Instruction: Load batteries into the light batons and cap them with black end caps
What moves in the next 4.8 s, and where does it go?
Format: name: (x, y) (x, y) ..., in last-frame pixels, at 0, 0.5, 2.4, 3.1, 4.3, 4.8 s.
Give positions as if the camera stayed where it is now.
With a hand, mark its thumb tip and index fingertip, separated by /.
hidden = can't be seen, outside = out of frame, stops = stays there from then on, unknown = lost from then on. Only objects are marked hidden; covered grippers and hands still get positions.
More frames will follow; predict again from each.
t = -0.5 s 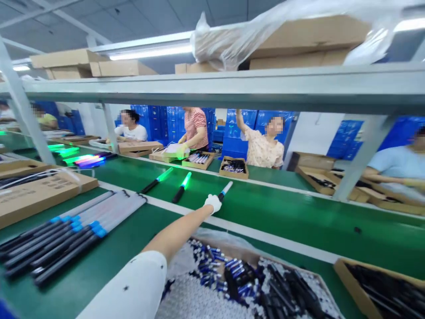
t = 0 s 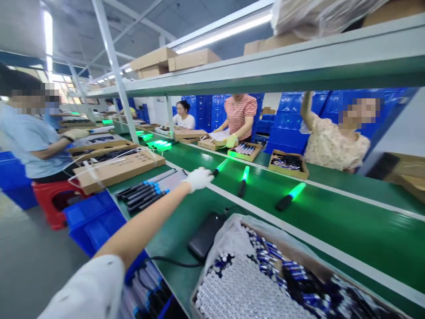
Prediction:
light baton with black handle: (176, 197) (180, 198) (243, 231) (247, 235) (255, 242) (256, 241)
blue battery: hidden hidden hidden hidden (253, 269) (238, 261)
left hand: (215, 186)/(212, 181) (170, 211)/(170, 204) (237, 252)/(237, 237) (242, 268)/(236, 238) (243, 255)/(246, 247) unknown
right hand: (324, 297)/(315, 250) (311, 272)/(302, 260) (285, 257)/(279, 256) (263, 252)/(261, 247) (267, 268)/(258, 264) (244, 262)/(237, 255)

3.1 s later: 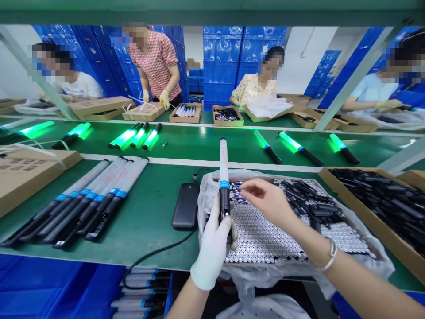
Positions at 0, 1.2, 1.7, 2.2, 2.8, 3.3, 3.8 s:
light baton with black handle: (224, 188) (231, 190) (232, 189) (232, 189) (229, 179) (248, 182) (273, 185)
blue battery: hidden (239, 209) (227, 212) hidden hidden hidden hidden
left hand: (230, 215)/(214, 196) (227, 205)/(223, 198) unknown
right hand: (240, 193)/(236, 191) (249, 202)/(241, 204) (233, 209)/(224, 209) (232, 215)/(227, 214) outside/(417, 207) (392, 194)/(389, 196) (381, 200)/(383, 202)

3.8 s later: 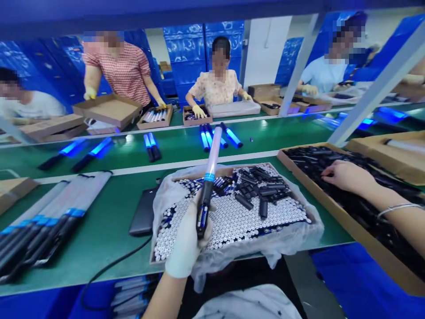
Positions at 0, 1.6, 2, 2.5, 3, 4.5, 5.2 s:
light baton with black handle: (209, 180) (194, 190) (197, 190) (200, 183) (207, 183) (199, 196) (202, 188)
black end cap: (325, 175) (199, 236) (200, 240) hidden hidden hidden hidden
left hand: (198, 200)/(208, 191) (185, 216)/(193, 195) (188, 216)/(192, 198) (202, 204)/(198, 194) (208, 209)/(202, 195) (194, 214)/(211, 201) (207, 214)/(201, 198)
right hand: (327, 173)/(328, 174) (203, 229)/(199, 218) (202, 230)/(201, 225) (296, 182)/(289, 172) (315, 170)/(319, 167) (280, 164)/(274, 158) (274, 177)/(268, 168)

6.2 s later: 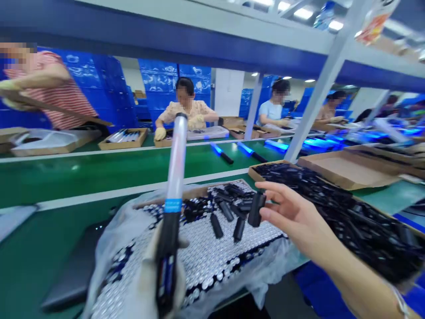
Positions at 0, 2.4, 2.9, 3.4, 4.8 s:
light baton with black handle: (173, 208) (209, 148) stops
light baton with black handle: hidden outside outside outside (144, 211)
left hand: (158, 242)/(172, 233) outside outside outside (139, 230)/(156, 234)
right hand: (259, 211)/(253, 188) (134, 223)/(116, 226) unknown

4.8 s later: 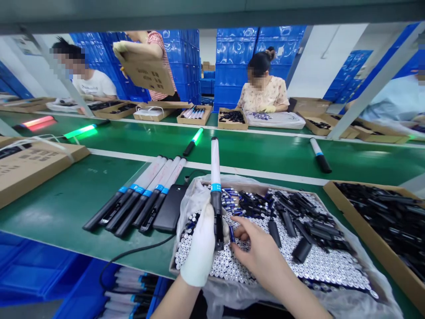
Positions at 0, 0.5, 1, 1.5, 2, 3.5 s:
blue battery: (232, 234) (232, 235) (215, 225) hidden hidden hidden
blue battery: hidden hidden hidden (227, 197) (208, 225) hidden
left hand: (214, 206)/(221, 211) (208, 209)/(206, 198) (212, 208)/(216, 200) (213, 220)/(205, 203) unknown
right hand: (238, 244)/(229, 222) (240, 239)/(232, 231) (218, 236)/(212, 238) (231, 200)/(226, 201) (218, 215)/(210, 217) (219, 206)/(218, 205)

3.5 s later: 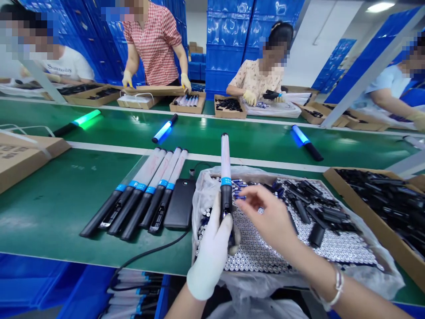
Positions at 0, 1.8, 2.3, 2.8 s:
light baton with black handle: (226, 184) (237, 184) hidden hidden
blue battery: (240, 197) (239, 211) hidden hidden
left hand: (231, 213)/(218, 197) (239, 214)/(223, 199) unknown
right hand: (240, 199)/(237, 197) (243, 215)/(235, 208) (401, 199)/(380, 193) (399, 193)/(372, 182)

